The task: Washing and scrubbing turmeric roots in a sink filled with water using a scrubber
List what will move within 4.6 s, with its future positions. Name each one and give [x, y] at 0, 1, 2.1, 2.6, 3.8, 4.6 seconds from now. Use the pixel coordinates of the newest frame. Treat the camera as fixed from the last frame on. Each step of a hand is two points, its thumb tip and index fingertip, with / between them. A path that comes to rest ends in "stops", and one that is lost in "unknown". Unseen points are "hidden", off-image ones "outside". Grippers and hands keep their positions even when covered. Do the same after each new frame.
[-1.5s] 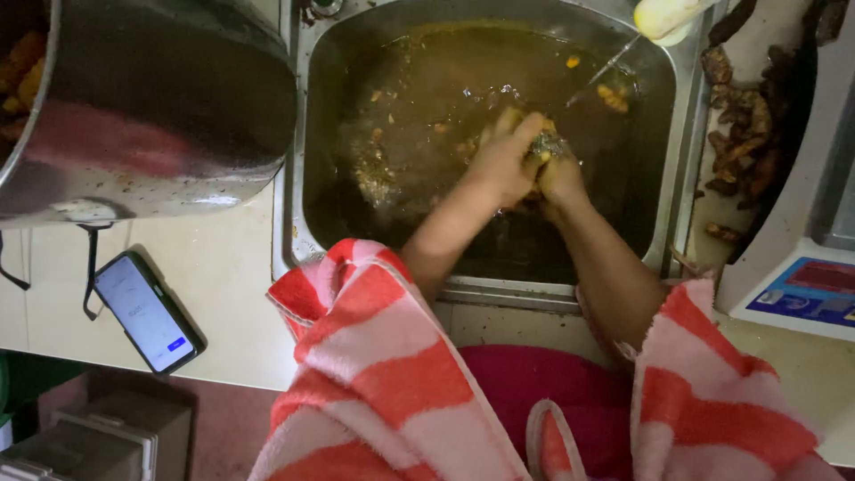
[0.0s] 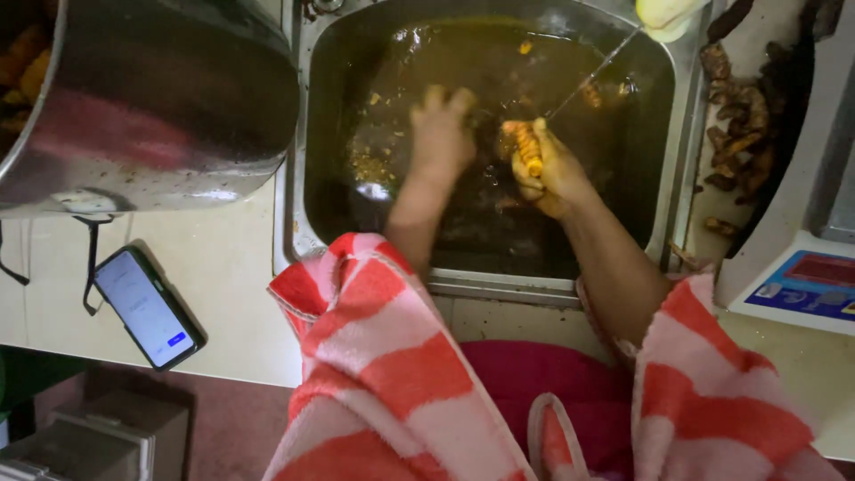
steel wool scrubber: hidden hidden [479, 172] [485, 194] [504, 171] [484, 147]
knobbly turmeric root: [528, 148] [536, 170] [518, 189] [527, 186] [523, 199] [517, 200]
left hand: [456, 130]/[474, 101] [472, 140]/[451, 122] [492, 163]/[480, 151] [496, 174]/[496, 171] [516, 176]/[516, 154] [495, 157]/[488, 133]
right hand: [540, 119]/[504, 128] [520, 148]/[529, 139] [497, 192]/[497, 170] [508, 171]/[505, 167] [512, 177]/[518, 179] [506, 184]/[499, 170]

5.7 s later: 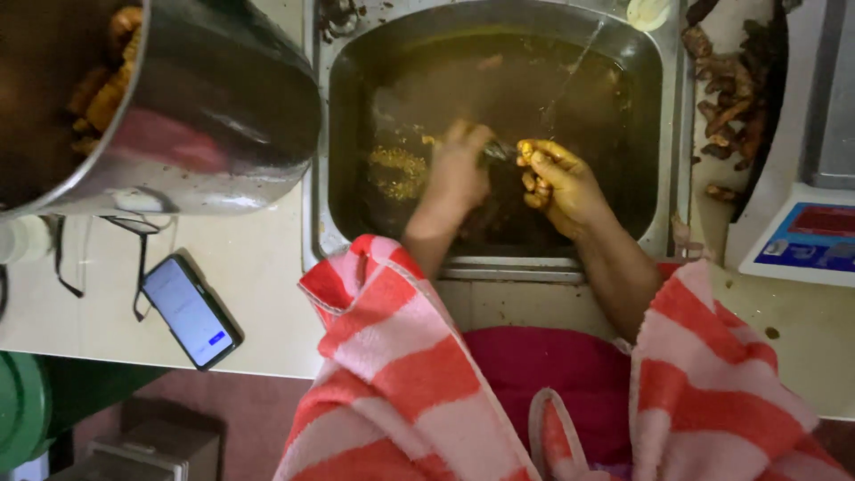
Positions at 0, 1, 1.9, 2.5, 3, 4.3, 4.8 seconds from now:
steel wool scrubber: [494, 151] [518, 152] [525, 158] [489, 147] [520, 163] [521, 152] [494, 144]
knobbly turmeric root: [530, 171] [530, 181] [531, 190] [538, 167] [531, 188] [532, 185] [534, 164]
left hand: [481, 170]/[493, 140] [522, 164]/[522, 138] [524, 169]/[531, 143] [490, 156]/[496, 134] [520, 166]/[526, 149] [524, 162]/[528, 135] [496, 151]/[496, 133]
right hand: [530, 158]/[522, 146] [521, 165]/[521, 154] [523, 183]/[521, 168] [538, 154]/[530, 143] [521, 171]/[518, 155] [522, 165]/[522, 159] [529, 155]/[525, 140]

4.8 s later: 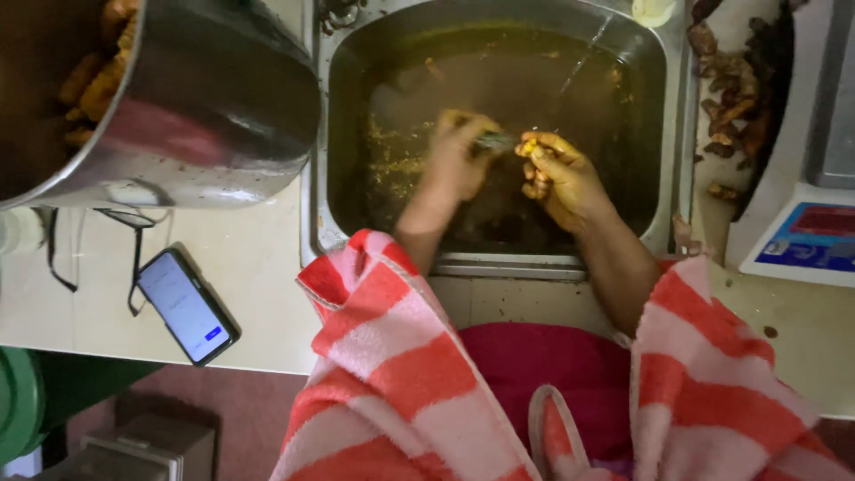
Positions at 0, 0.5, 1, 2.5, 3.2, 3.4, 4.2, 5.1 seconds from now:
steel wool scrubber: [494, 142] [520, 158] [516, 156] [424, 156] [436, 156] [435, 158] [483, 136] hidden
knobbly turmeric root: [534, 162] [534, 180] [527, 193] hidden hidden hidden hidden hidden
long turmeric root: hidden hidden hidden hidden hidden hidden [547, 136] [552, 172]
left hand: [496, 148]/[496, 130] [524, 170]/[526, 138] [514, 163]/[521, 143] [436, 166]/[422, 136] [443, 166]/[430, 142] [443, 168]/[430, 145] [498, 149]/[493, 131] [544, 164]/[554, 144]
right hand: [530, 153]/[525, 138] [529, 158]/[523, 141] [518, 175]/[514, 162] unknown

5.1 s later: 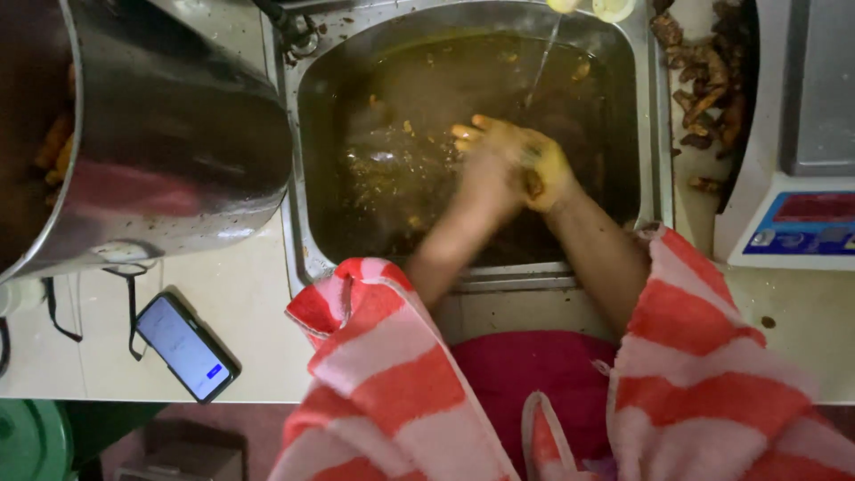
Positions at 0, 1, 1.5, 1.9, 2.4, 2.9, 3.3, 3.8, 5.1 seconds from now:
steel wool scrubber: hidden [509, 122] [509, 117] [450, 149] [508, 114] [484, 134] [465, 149] hidden [492, 124]
long turmeric root: [532, 179] [523, 164] [528, 157] [523, 134] [527, 144] [516, 164] [535, 129] [522, 138] [509, 140]
left hand: [525, 169]/[532, 148] [517, 130]/[499, 107] [527, 133]/[509, 118] [458, 168]/[442, 135] [526, 126]/[513, 101] [506, 133]/[510, 108] [476, 161]/[469, 144] [531, 164]/[529, 139] [482, 130]/[490, 111]
right hand: [521, 129]/[486, 111] [513, 121]/[515, 134] [515, 120]/[510, 125] [530, 103]/[511, 94] [527, 116]/[517, 111] [507, 123]/[500, 122] [538, 101]/[518, 93] [524, 125]/[511, 121] [497, 136]/[490, 126]

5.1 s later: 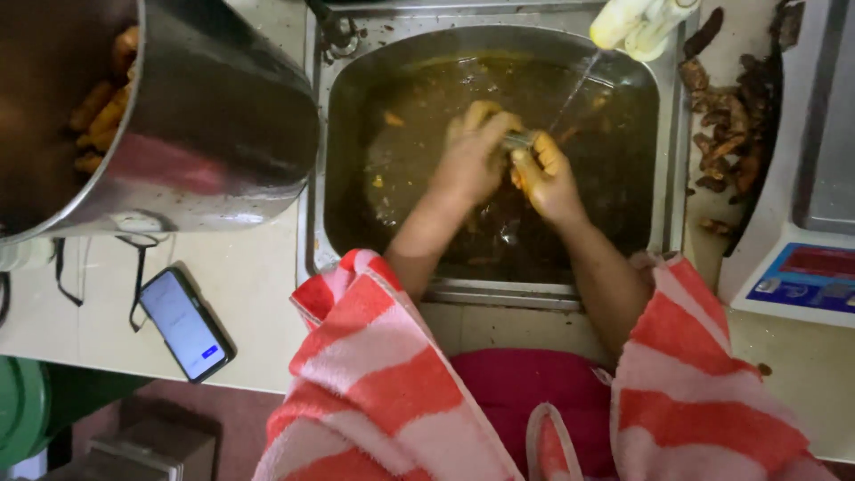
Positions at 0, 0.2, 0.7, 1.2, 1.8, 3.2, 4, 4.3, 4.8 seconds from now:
steel wool scrubber: [516, 140] [484, 137] [491, 149] [497, 161] hidden hidden [548, 180] [443, 147] [550, 194]
long turmeric root: [529, 158] [519, 155] [516, 162] [518, 175] [506, 173] [514, 161] [552, 152] [552, 165] [561, 160]
left hand: [505, 145]/[516, 127] [476, 143]/[488, 128] [453, 176]/[463, 155] [480, 161]/[497, 151] [452, 151]/[465, 139] [436, 150]/[444, 126] [550, 182]/[552, 164] [468, 172]/[460, 153] [556, 194]/[556, 174]
right hand: [518, 153]/[513, 142] [514, 157]/[518, 142] [504, 169]/[515, 152] [501, 179]/[509, 156] [497, 190]/[501, 149] [510, 154]/[508, 139] [562, 139]/[540, 140] [561, 127]/[541, 133] [571, 141]/[561, 134]

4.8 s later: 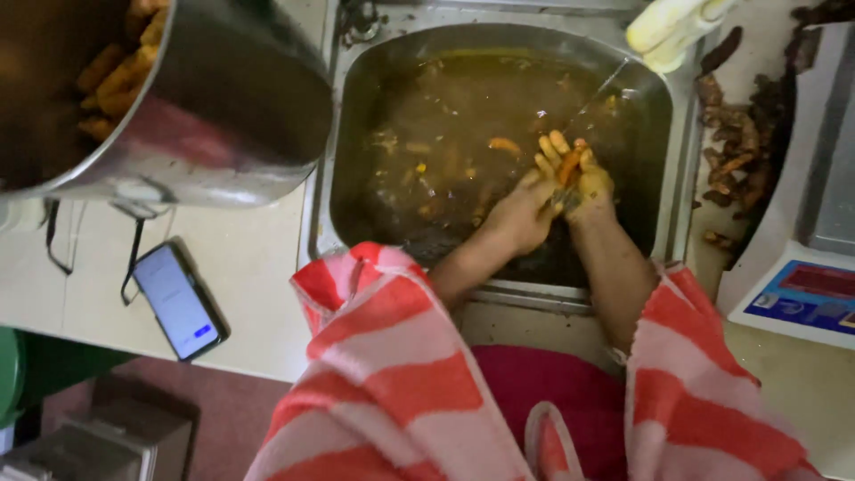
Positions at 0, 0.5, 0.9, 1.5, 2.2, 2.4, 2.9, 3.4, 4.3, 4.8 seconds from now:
steel wool scrubber: [558, 198] [519, 223] [501, 176] [527, 199] [433, 189] [420, 190] [421, 181] [464, 197] [558, 202] hidden
long turmeric root: [568, 166] [551, 165] [522, 193] [529, 216] [528, 179] [281, 29] [171, 48] [171, 48] [171, 48] hidden
short turmeric root: hidden hidden hidden hidden hidden hidden hidden hidden [516, 157] [547, 194]
left hand: [564, 198]/[566, 179] [524, 224]/[527, 210] [500, 187]/[500, 167] [510, 195]/[523, 186] [434, 198]/[434, 181] [422, 202]/[420, 179] [423, 191]/[416, 174] [465, 198]/[465, 179] [552, 206]/[562, 190] [521, 175]/[544, 164]
right hand: [581, 147]/[573, 139] [583, 137]/[575, 127] [524, 162]/[511, 131] [521, 207]/[530, 153] [529, 183]/[548, 136] [238, 43]/outside [445, 158]/[443, 157] [516, 210]/[519, 195] [551, 152]/[539, 160] [547, 159]/[542, 163]

